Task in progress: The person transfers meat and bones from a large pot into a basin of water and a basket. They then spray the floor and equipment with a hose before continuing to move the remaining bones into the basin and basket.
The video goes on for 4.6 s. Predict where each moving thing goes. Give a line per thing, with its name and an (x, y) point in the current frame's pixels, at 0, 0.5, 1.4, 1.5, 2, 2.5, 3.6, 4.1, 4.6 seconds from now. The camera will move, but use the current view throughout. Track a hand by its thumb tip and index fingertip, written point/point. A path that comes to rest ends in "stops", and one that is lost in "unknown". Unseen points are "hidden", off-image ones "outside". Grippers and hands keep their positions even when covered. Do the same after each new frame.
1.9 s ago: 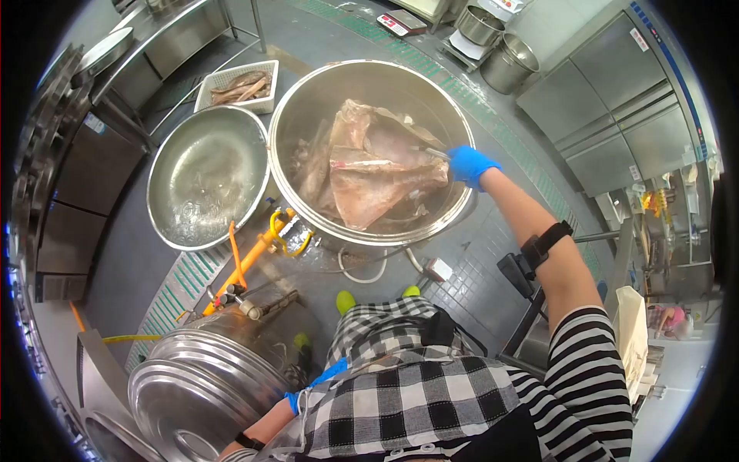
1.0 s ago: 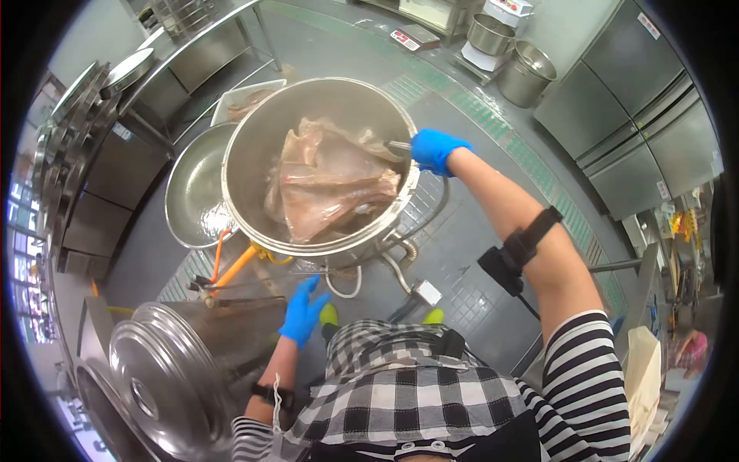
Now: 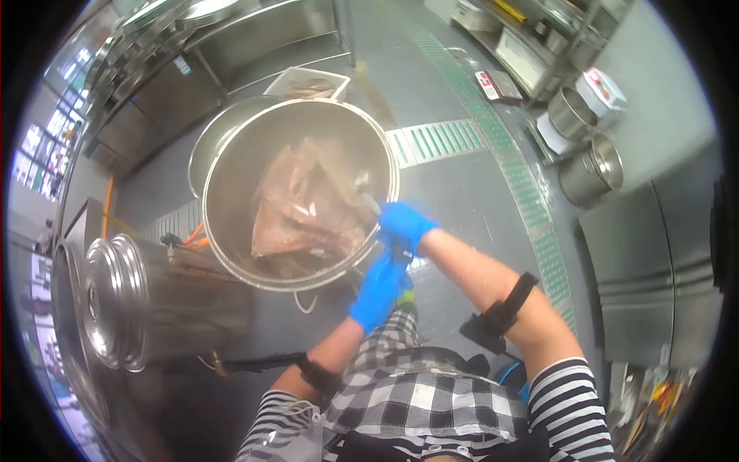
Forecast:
metal hose with spray nozzle: (375, 208) (377, 155) (388, 138) (384, 128) (360, 106) (333, 114) (378, 190) (369, 205) (361, 212)
left hand: (406, 263)/(411, 261) (414, 186)/(422, 196) (442, 146)/(445, 153) (447, 143)/(444, 149) (434, 164)/(419, 159) (429, 139)/(418, 135) (437, 211)/(430, 203) (425, 219)/(418, 211) (415, 226)/(409, 216)
right hand: (380, 228)/(380, 227) (385, 174)/(376, 165) (392, 153)/(386, 156) (390, 146)/(386, 147) (369, 114)/(368, 119) (352, 123)/(346, 118) (352, 204)/(347, 201) (337, 223)/(337, 222) (334, 230)/(335, 231)

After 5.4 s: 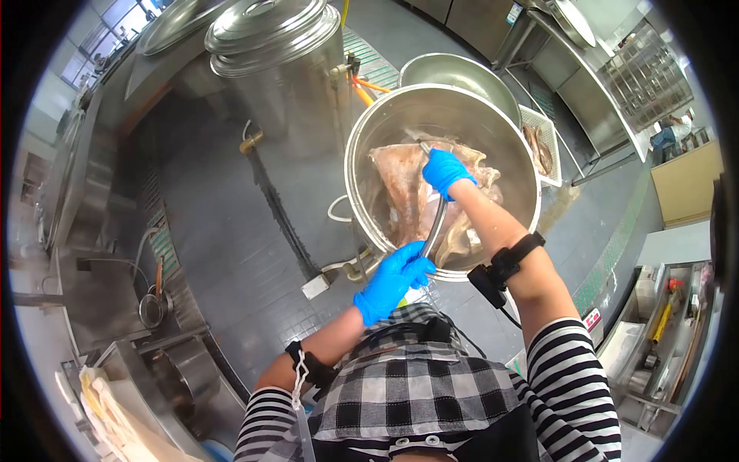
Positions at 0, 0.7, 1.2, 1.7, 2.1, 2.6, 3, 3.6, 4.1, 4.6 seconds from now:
metal hose with spray nozzle: (440, 211) (537, 203) (545, 247) (531, 265) (518, 261) (434, 251) (410, 232) (382, 166) (383, 118) (393, 111)
left hand: (425, 262)/(432, 248) (453, 276)/(456, 256) (321, 355)/(322, 353) (308, 360)/(306, 359) (266, 357)/(267, 358) (203, 332)/(206, 333) (195, 285)/(199, 284) (228, 157)/(234, 156) (348, 69)/(349, 66) (352, 63)/(354, 62)
right hand: (429, 164)/(430, 163) (524, 176)/(524, 175) (539, 225)/(539, 229) (525, 245)/(525, 246) (513, 233)/(514, 228) (435, 220)/(438, 227) (416, 212)/(425, 209) (388, 143)/(390, 147) (378, 125)/(384, 128) (384, 116)/(394, 120)

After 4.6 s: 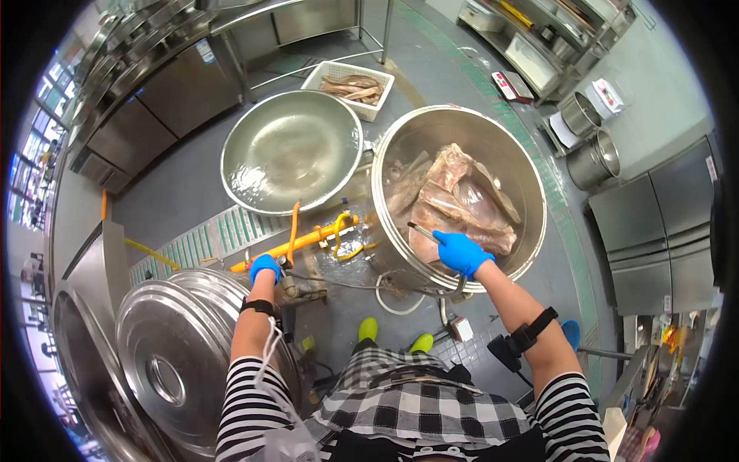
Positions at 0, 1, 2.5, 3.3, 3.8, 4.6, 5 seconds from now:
metal hose with spray nozzle: (427, 234) (460, 260) (488, 273) (493, 271) (441, 233) (442, 232) (426, 261)
right hand: (442, 246)/(435, 235) (474, 274)/(464, 260) (494, 282)/(493, 282) (507, 286)/(502, 280) (453, 245)/(453, 245) (456, 249)/(452, 238) (442, 290)/(439, 265)

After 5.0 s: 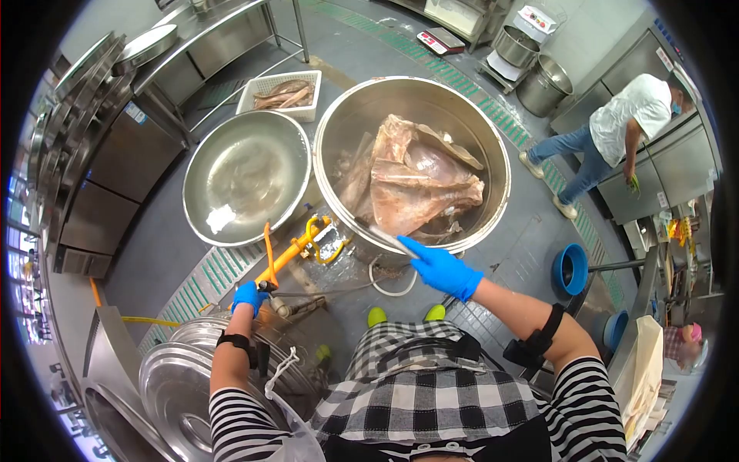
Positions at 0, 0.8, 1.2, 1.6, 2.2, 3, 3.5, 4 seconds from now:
metal hose with spray nozzle: (389, 240) (350, 276) (350, 276) (350, 276) hidden hidden hidden hidden
pinkish shoulder blade bone: (412, 200) (412, 200) (412, 200) (412, 200) (412, 200) (412, 200) (412, 200) (420, 167)
left hand: (261, 294)/(257, 290) (313, 264)/(298, 250) (474, 253)/(459, 225) unknown
right hand: (415, 264)/(405, 239) (426, 313)/(410, 294) (554, 350)/(553, 344) (553, 381)/(549, 379) (576, 233)/(569, 228) (534, 109)/(529, 109) (481, 66)/(476, 70) (432, 35)/(427, 39)

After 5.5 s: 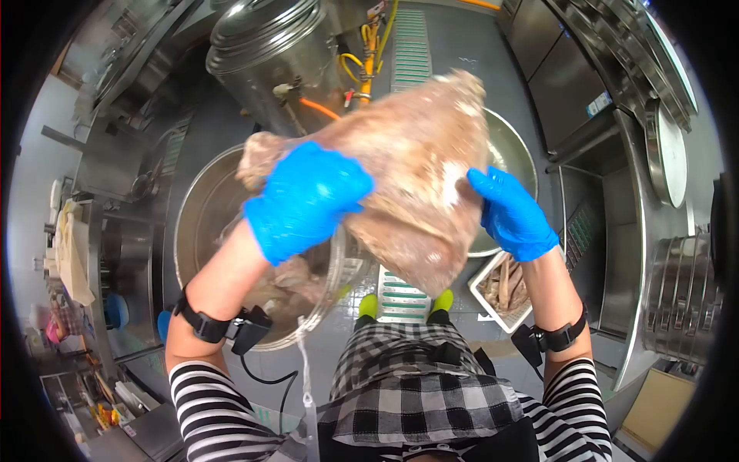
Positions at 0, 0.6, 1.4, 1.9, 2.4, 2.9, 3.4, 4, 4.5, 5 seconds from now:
pinkish shoulder blade bone: (398, 173) (493, 216) (455, 197) (403, 210) hidden hidden hidden hidden hidden hidden
shoulder blade bone with round socket: (281, 255) (281, 255) (281, 255) (281, 255) (273, 231) (265, 232) (255, 239) (341, 174) (449, 212) (448, 207)
left hand: (352, 208)/(364, 190) (317, 265)/(303, 261) (311, 268)/(303, 261) (318, 277)/(303, 269) (251, 319)/(241, 313) (252, 320)/(240, 313) (253, 321)/(243, 313) stops
right hand: (476, 179)/(452, 167) (497, 216)/(497, 213) (468, 197)/(466, 199) (342, 229)/(335, 221) (289, 234)/(298, 232) (278, 229)/(285, 231) (270, 241)/(273, 233) (397, 165)/(400, 171) (462, 217)/(460, 220) (457, 210)/(453, 213)

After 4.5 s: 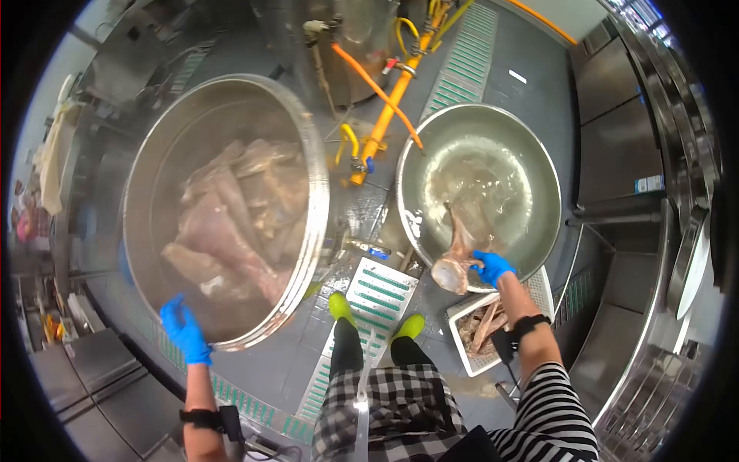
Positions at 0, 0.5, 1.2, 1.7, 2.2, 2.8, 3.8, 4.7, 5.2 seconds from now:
yellowish shoulder blade bone: (203, 270) (203, 270) (203, 270) (186, 254) (174, 163) (515, 210) (472, 232) stops
left hand: (184, 309)/(182, 298) (184, 310)/(181, 298) (181, 314)/(174, 299) (180, 313)/(171, 302) (181, 314)/(173, 302) (210, 320)/(205, 308) (216, 321)/(213, 310) (265, 338)/(235, 321) (244, 346)/(214, 331)
right hand: (476, 251)/(472, 253) (468, 234)/(463, 236) (195, 265)/(201, 240) (191, 273)/(204, 267) (206, 182)/(251, 174) (537, 223)/(535, 224) (392, 207)/(394, 182) (395, 250)/(391, 258) (391, 255)/(386, 257)

